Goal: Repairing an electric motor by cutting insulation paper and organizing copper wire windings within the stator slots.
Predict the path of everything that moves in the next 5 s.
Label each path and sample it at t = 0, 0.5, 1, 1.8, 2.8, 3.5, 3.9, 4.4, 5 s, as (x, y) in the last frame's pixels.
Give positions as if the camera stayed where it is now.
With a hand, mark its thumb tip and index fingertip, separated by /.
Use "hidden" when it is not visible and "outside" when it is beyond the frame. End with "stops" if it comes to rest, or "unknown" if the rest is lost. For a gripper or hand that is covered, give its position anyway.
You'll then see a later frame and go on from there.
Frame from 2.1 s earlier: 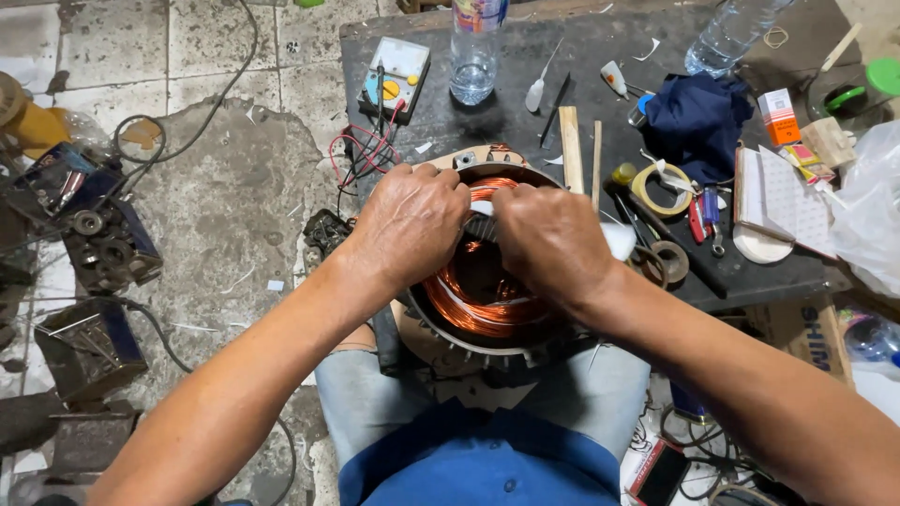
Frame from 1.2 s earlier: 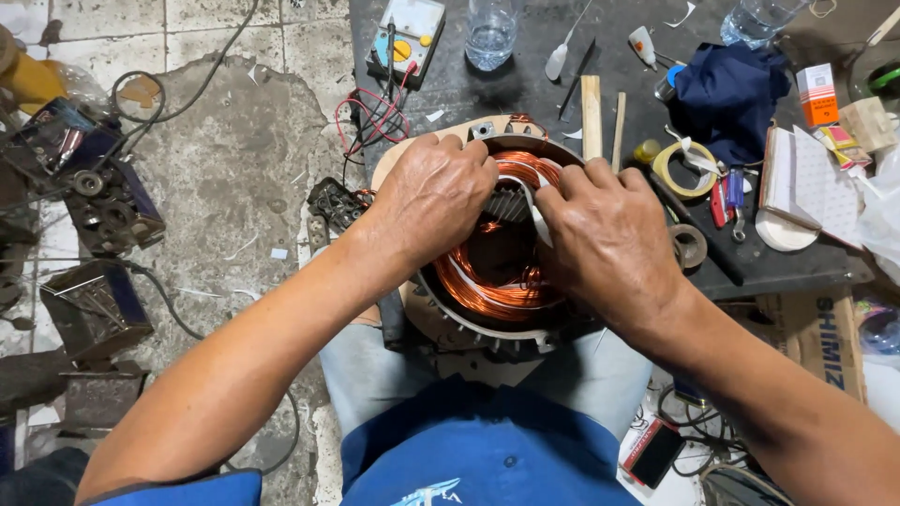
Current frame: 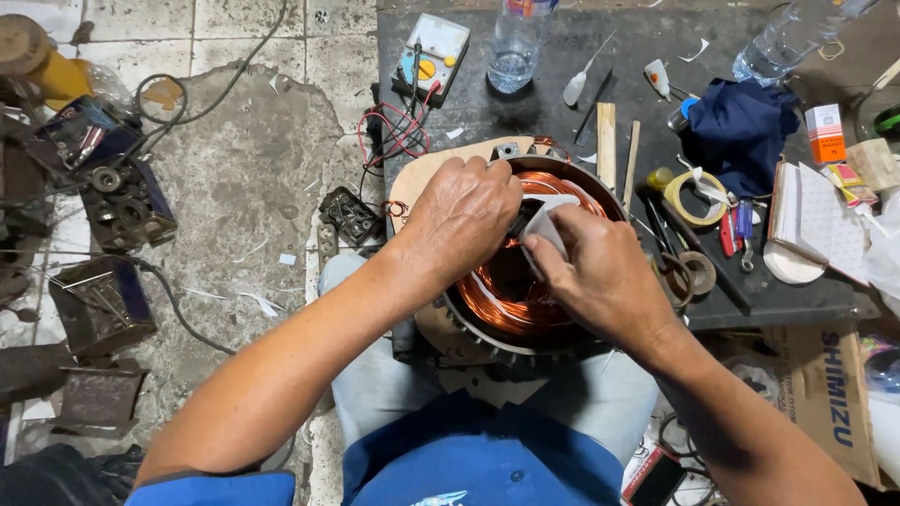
motor stator with copper windings: (532, 256) (536, 257) (537, 258) (537, 254) (533, 254) (552, 253) (547, 252) (542, 249) (549, 248)
white insulation paper strip: (546, 225) (553, 222) (559, 241) (535, 213) (534, 196) (596, 231) (583, 224) stops
left hand: (497, 197)/(496, 204) (496, 196)/(497, 204) (495, 199)/(495, 210) (487, 225)/(465, 221) (497, 197)/(499, 206) (490, 207)/(491, 200) (471, 282)/(415, 247) (443, 280)/(416, 246) (450, 219)/(441, 183)
right hand: (532, 246)/(545, 243) (520, 259)/(542, 273) (544, 208)/(561, 178) (529, 186)/(535, 213) (550, 203)/(557, 217) (568, 196)/(570, 194) (629, 161)/(577, 158) (635, 167)/(574, 160) (690, 243)/(632, 199)

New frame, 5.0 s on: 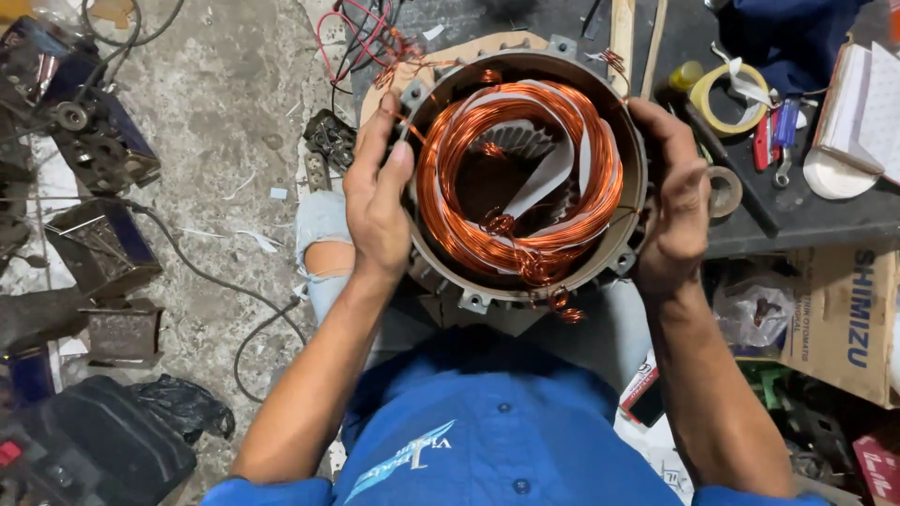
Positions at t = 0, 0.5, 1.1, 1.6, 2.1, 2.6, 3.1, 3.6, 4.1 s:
white insulation paper strip: (554, 166) (554, 166) (572, 209) (584, 201) (586, 198) (578, 197) (574, 200) stops
left hand: (402, 144)/(392, 96) (463, 79)/(494, 46) (498, 90)/(481, 90) (488, 77)/(469, 91) (476, 76)/(466, 82) (475, 71)/(475, 69) (478, 68)/(478, 64) (475, 68)/(478, 71) (456, 48)/(474, 62)
right hand: (701, 166)/(633, 103) (649, 285)/(655, 211) (557, 111)/(565, 90) (564, 100)/(558, 89) stops

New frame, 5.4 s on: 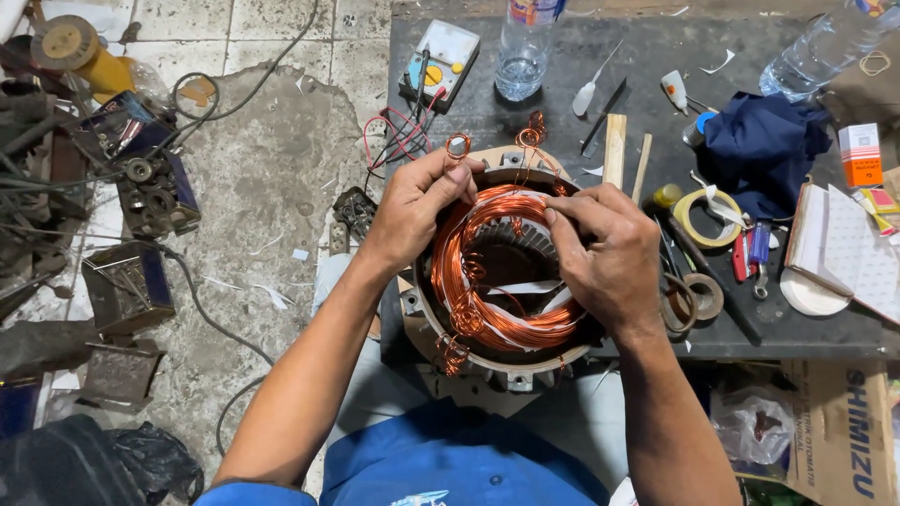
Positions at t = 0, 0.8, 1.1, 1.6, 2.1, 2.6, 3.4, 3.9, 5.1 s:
white insulation paper strip: (532, 287) (533, 286) (534, 286) (528, 288) (526, 289) (531, 294) (511, 193) (506, 195) (533, 195)
left hand: (464, 163)/(483, 177) (462, 176)/(460, 169) (458, 176)/(455, 170) (489, 204)/(482, 180) (491, 197)/(501, 188) (494, 199)/(508, 190) (496, 196)/(506, 186) (473, 213)/(489, 194) (507, 187)/(495, 191)
right hand: (552, 210)/(542, 200) (553, 210)/(544, 199) (553, 210)/(544, 197) (545, 197)/(536, 202) (546, 202)/(543, 211) (550, 198)/(547, 213) (532, 182)/(532, 206) (528, 178)/(528, 205) (566, 215)/(566, 231)

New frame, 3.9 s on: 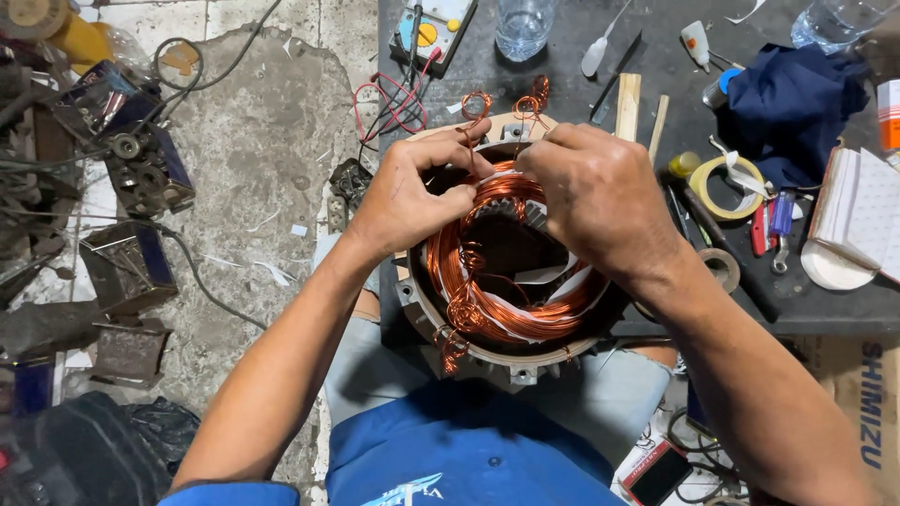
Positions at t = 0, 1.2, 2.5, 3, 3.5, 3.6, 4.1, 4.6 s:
motor stator with copper windings: (512, 254) (528, 257) (531, 251) (537, 251) (535, 248) (541, 254) (526, 250) (504, 244)
white insulation paper strip: (506, 174) (537, 173) (536, 170) (541, 168) (543, 165) (546, 170) (528, 167) (505, 161)
left hand: (470, 195)/(488, 173) (507, 164)/(494, 170) (471, 169)/(480, 183) (469, 174)/(479, 179) (489, 181)/(465, 183) (492, 190)/(468, 192) (457, 217)/(462, 204) (445, 210)/(449, 197)
right hand: (532, 155)/(531, 184) (574, 194)/(575, 214) (571, 195)/(579, 211) (582, 199)/(593, 226) (568, 185)/(583, 204) (564, 199)/(575, 189) (659, 212)/(642, 198) (606, 203)/(602, 186)

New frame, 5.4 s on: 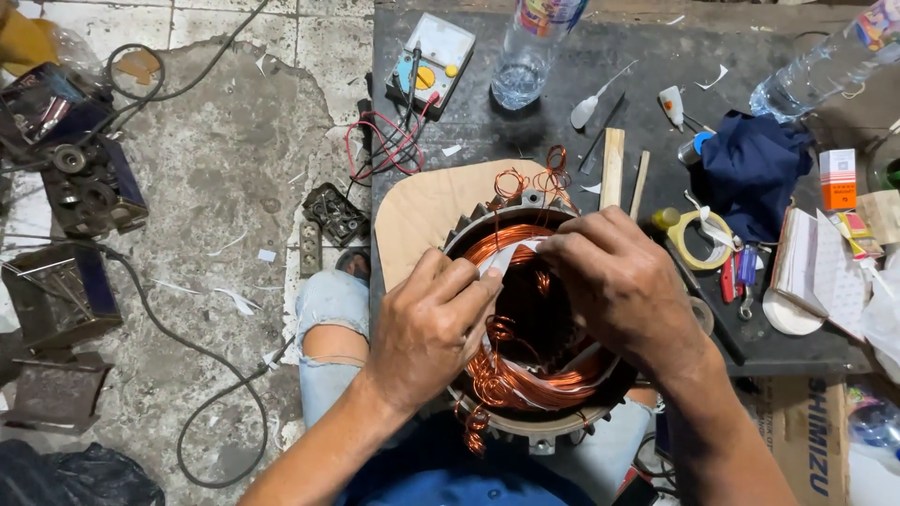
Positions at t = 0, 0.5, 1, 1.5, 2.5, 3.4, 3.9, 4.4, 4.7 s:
white insulation paper strip: (512, 252) (532, 241) (540, 239) (550, 241) (524, 242) (493, 273) stops
large metal scissors: (698, 334) (698, 334) (698, 334) (698, 334) (748, 284) (578, 236) stops
left hand: (497, 284)/(498, 286) (492, 281)/(497, 272) (503, 291)/(504, 279) (507, 286)/(501, 282) (490, 306)/(488, 273) (490, 310)/(473, 283) stops
right hand: (549, 250)/(538, 246) (576, 261)/(573, 254) (584, 290)/(588, 264) (726, 288)/(720, 265) (743, 306)/(773, 276) (612, 186)/(638, 196) (592, 214)/(620, 191) (588, 208)/(627, 191) (590, 196)/(634, 189)

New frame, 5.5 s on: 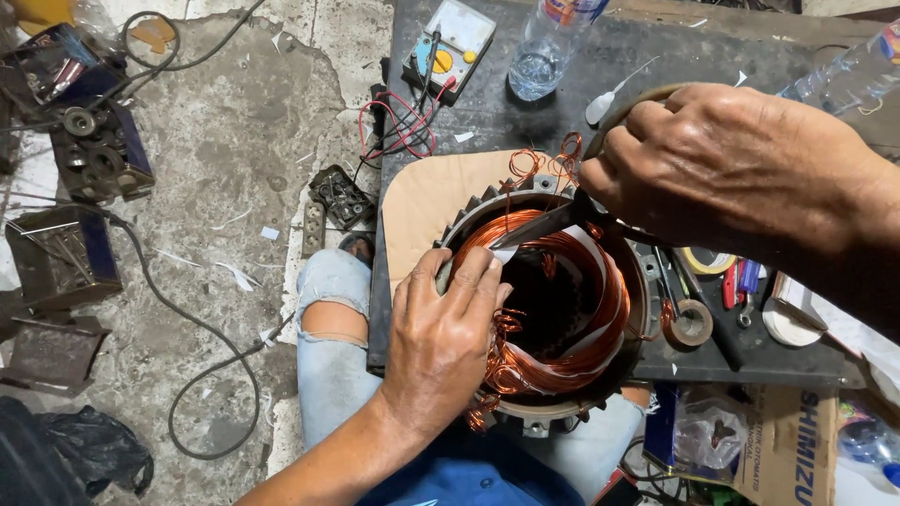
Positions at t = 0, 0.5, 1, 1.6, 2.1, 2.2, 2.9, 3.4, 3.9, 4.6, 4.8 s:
motor stator with copper windings: (543, 304) (544, 304) (545, 304) (549, 308) (558, 312) (558, 312) (540, 299) (558, 298) (588, 287) (589, 282) (579, 293)
white insulation paper strip: (510, 250) (511, 251) (515, 249) (554, 225) (578, 230) (579, 229) (584, 225) (595, 229) (590, 216) (586, 213) (581, 215)
large metal scissors: (584, 211) (583, 211) (593, 215) (771, 285) (668, 312) stops
left hand: (505, 285)/(492, 261) (503, 284)/(492, 262) (505, 284)/(494, 264) (508, 281)/(503, 265) (530, 242)/(539, 229) (548, 241)/(551, 226) (553, 206)/(544, 219) (574, 220)/(561, 219) (530, 225)/(528, 219) (518, 219)/(504, 237) (504, 217)/(491, 236)
right hand: (613, 163)/(635, 169) (614, 160)/(639, 175) (633, 170)/(652, 170) (731, 301)/(778, 316) (656, 327)/(674, 309) (686, 299)/(690, 281) (592, 254)/(599, 250) (608, 257)/(621, 271) (633, 259)/(635, 256) (623, 259)/(630, 262) (621, 257)/(625, 253)

